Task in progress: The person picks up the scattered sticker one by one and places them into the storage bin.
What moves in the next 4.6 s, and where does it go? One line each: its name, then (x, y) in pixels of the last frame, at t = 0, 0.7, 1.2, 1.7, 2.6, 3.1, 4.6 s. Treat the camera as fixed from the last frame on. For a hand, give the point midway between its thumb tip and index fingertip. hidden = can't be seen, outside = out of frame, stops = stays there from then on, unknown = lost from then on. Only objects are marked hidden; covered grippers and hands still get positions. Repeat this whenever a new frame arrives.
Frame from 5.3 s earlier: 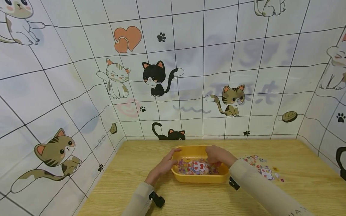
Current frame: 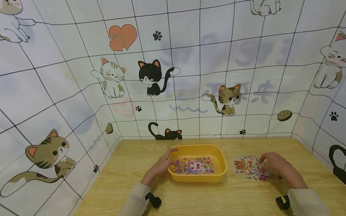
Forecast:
sticker sheet with brown bear and white cat: (252, 167) (253, 167) (253, 167) (254, 168) (251, 159) (251, 154) (236, 150)

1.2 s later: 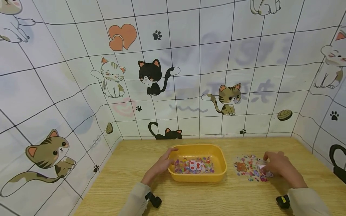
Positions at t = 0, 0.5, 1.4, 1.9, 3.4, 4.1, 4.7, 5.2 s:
sticker sheet with brown bear and white cat: (253, 167) (254, 168) (250, 159) (251, 154) (235, 149) (215, 151) (195, 155) (190, 159)

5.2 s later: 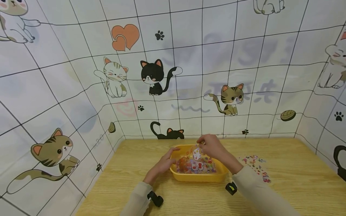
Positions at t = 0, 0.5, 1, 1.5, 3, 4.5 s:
sticker sheet with brown bear and white cat: (191, 159) (192, 161) (194, 163) (195, 164) stops
right hand: (200, 144) (201, 145) (206, 151) (213, 154) (212, 159) (241, 150)

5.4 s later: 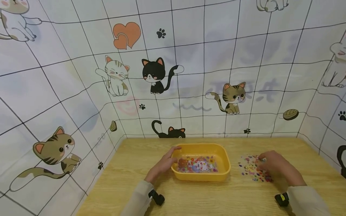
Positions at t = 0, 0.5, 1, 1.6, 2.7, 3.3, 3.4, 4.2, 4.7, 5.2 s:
clear sheet of small multicolored gem stickers: (255, 170) (254, 168) (255, 168) (254, 167) (251, 157) (248, 153) (248, 152) (241, 147) (238, 139) (228, 137)
right hand: (260, 163) (261, 165) (263, 165) (263, 161) (262, 150) (259, 148) (258, 147) (250, 141) (245, 133) (232, 130)

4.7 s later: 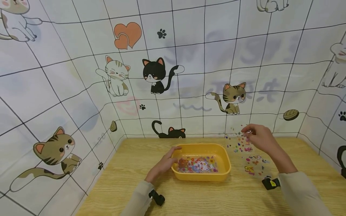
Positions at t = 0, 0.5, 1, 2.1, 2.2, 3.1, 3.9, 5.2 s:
clear sheet of small multicolored gem stickers: (238, 140) (229, 137) (208, 145) (194, 162) stops
right hand: (246, 133) (233, 130) (212, 135) (197, 154) (198, 155) (203, 156) (203, 158) (236, 154)

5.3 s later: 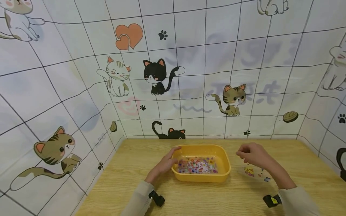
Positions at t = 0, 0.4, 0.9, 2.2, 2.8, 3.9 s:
clear sticker sheet with yellow figure: (255, 170) (255, 170) (255, 170) (256, 167) (255, 164) (254, 159)
right hand: (239, 156) (255, 158) unknown

